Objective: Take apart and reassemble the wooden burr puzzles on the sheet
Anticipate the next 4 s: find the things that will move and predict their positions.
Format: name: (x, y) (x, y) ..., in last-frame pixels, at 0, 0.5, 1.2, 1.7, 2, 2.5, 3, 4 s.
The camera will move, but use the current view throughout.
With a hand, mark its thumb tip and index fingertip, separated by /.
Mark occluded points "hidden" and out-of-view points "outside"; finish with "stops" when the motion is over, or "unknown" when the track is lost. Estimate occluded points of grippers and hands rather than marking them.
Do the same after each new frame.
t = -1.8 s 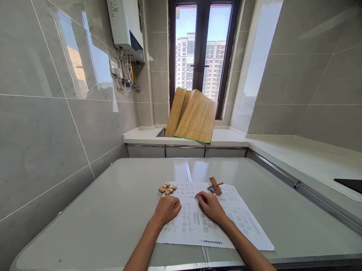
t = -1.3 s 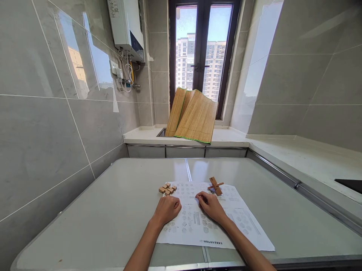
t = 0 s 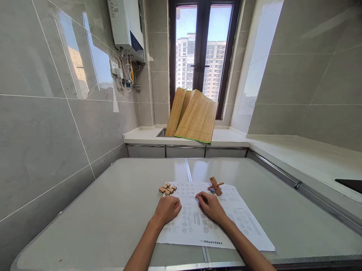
brown C-notched wooden slat: (217, 185) (217, 185) (216, 184) (215, 183) (208, 184) (194, 197) (190, 202) (198, 190)
brown slotted wooden slat: (215, 186) (215, 186) (215, 183) (212, 183) (207, 184) (193, 196) (190, 204) (183, 192)
brown slotted wooden slat: (215, 187) (215, 187) (215, 185) (213, 185) (207, 186) (190, 197) (187, 205) (184, 195)
left hand: (177, 203)/(172, 209) (177, 204)/(172, 208) (177, 204)/(172, 208) (178, 204)/(172, 208) (178, 203)/(172, 209) (194, 210)/(186, 186) (197, 220)/(193, 194) (181, 187)/(188, 191)
right hand: (197, 196)/(196, 201) (197, 196)/(196, 201) (210, 188)/(211, 180) (212, 188)/(212, 182) (213, 184)/(208, 190) (200, 194)/(198, 194) (196, 199)/(197, 201) (204, 191)/(205, 196)

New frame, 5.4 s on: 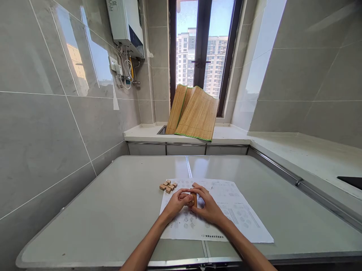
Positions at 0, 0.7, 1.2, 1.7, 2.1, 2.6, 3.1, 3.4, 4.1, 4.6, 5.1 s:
brown C-notched wooden slat: (197, 186) (197, 186) (197, 186) (197, 186) (197, 186) (197, 186) (198, 187) (191, 195) (195, 205) stops
brown slotted wooden slat: (193, 199) (194, 197) (196, 194) (197, 193) (198, 193) (205, 182) (201, 186) (196, 191) (194, 197) stops
brown slotted wooden slat: (191, 199) (192, 199) (191, 197) (191, 197) (190, 198) (192, 200) (192, 203) (194, 204) (195, 211) stops
left hand: (192, 196)/(192, 192) (194, 199)/(193, 189) (195, 196)/(201, 197) (196, 196)/(200, 203) (195, 197)/(202, 192) (193, 195)/(193, 203) (193, 198)/(188, 199) (193, 199)/(187, 200) (201, 219)/(195, 203) (202, 221)/(197, 198) (199, 217)/(194, 200)
right hand: (192, 206)/(188, 192) (195, 199)/(191, 189) (201, 197)/(194, 186) (201, 196)/(194, 184) (204, 189)/(201, 182) (208, 186)/(205, 184) (203, 188)/(202, 193) (198, 192)/(196, 194) (197, 193)/(195, 196) (197, 195)/(193, 197) (202, 192)/(200, 191)

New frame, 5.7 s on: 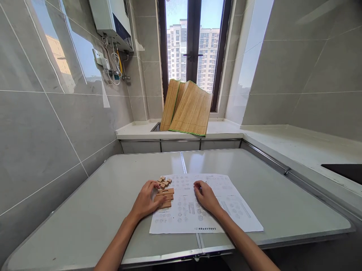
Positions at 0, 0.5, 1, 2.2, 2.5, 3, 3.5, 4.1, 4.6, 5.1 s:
light notched wooden bar: (163, 181) (163, 181) (163, 181) (163, 181) (163, 181) (163, 181) (163, 181) (163, 181) (164, 179) (178, 178)
light wooden bar with thin neck: (166, 184) (166, 184) (166, 184) (166, 184) (166, 184) (166, 184) (166, 184) (166, 184) (168, 182) (182, 183)
left hand: (163, 196)/(161, 190) (149, 178)/(147, 179) (151, 180)/(150, 182) (151, 179)/(151, 182) (151, 179)/(151, 182) (151, 179)/(151, 182) (151, 179)/(151, 182) (154, 180)/(153, 182) (172, 181)/(164, 176) (184, 186)/(180, 175)
right hand: (196, 188)/(194, 187) (196, 188)/(198, 193) (194, 188)/(197, 193) (193, 188)/(197, 195) (193, 188)/(198, 195) (193, 188)/(197, 195) (193, 188)/(197, 195) (193, 188)/(197, 195) (193, 188)/(197, 195) (196, 185)/(199, 192)

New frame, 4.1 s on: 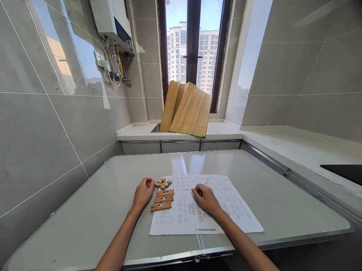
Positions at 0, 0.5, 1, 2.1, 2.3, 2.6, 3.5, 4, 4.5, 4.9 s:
light notched wooden bar: (163, 182) (165, 180) (178, 180) (194, 199) (193, 194) (189, 189) (190, 189) (194, 191) (194, 193) (198, 196)
light wooden bar with thin neck: (166, 184) (168, 183) (182, 184) (203, 199) (202, 199) (202, 192) (206, 183) (199, 195) (202, 190) (197, 195)
left hand: (155, 181)/(154, 183) (172, 182)/(165, 177) (184, 187)/(180, 176) (200, 211)/(196, 191) (198, 206)/(195, 187) (195, 199)/(192, 182) (199, 199)/(192, 184) (201, 203)/(196, 185) (203, 204)/(196, 185) (208, 209)/(202, 185)
right hand: (193, 189)/(198, 196) (194, 189)/(197, 196) (196, 186)/(199, 193) (202, 205)/(205, 201) (200, 207)/(205, 203) (202, 199)/(205, 198) (210, 189)/(206, 185) (205, 194)/(201, 192) (209, 190)/(205, 188) (205, 195)/(204, 195)

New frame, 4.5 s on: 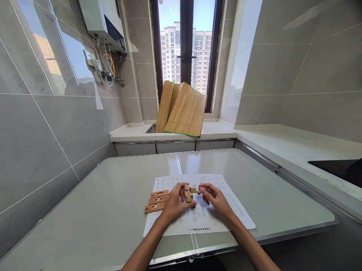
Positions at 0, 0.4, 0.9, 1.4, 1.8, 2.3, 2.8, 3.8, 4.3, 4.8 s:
light notched wooden bar: (188, 193) (192, 197) (192, 198) (196, 199) (185, 188) (187, 190) (188, 190) (194, 199) stops
light notched wooden bar: (192, 201) (192, 201) (192, 201) (192, 201) (192, 201) (194, 195) (197, 191) (197, 197) stops
light wooden bar with thin neck: (196, 190) (191, 195) (191, 196) (194, 195) (183, 183) (185, 185) (187, 186) (193, 193) (192, 196) (192, 199)
left hand: (197, 205)/(190, 186) (201, 210)/(195, 186) (202, 212)/(195, 189) (202, 212)/(199, 190) (192, 193)/(185, 180) (193, 197)/(187, 181) (194, 198)/(189, 182) (200, 210)/(197, 188) stops
right hand: (202, 190)/(199, 188) (198, 196)/(198, 196) (197, 197)/(198, 197) (200, 193)/(199, 193) (198, 194)/(197, 193) (196, 202)/(196, 201) (200, 193)/(201, 192) (201, 194)/(196, 195) (201, 192)/(197, 194) (200, 193)/(203, 204)

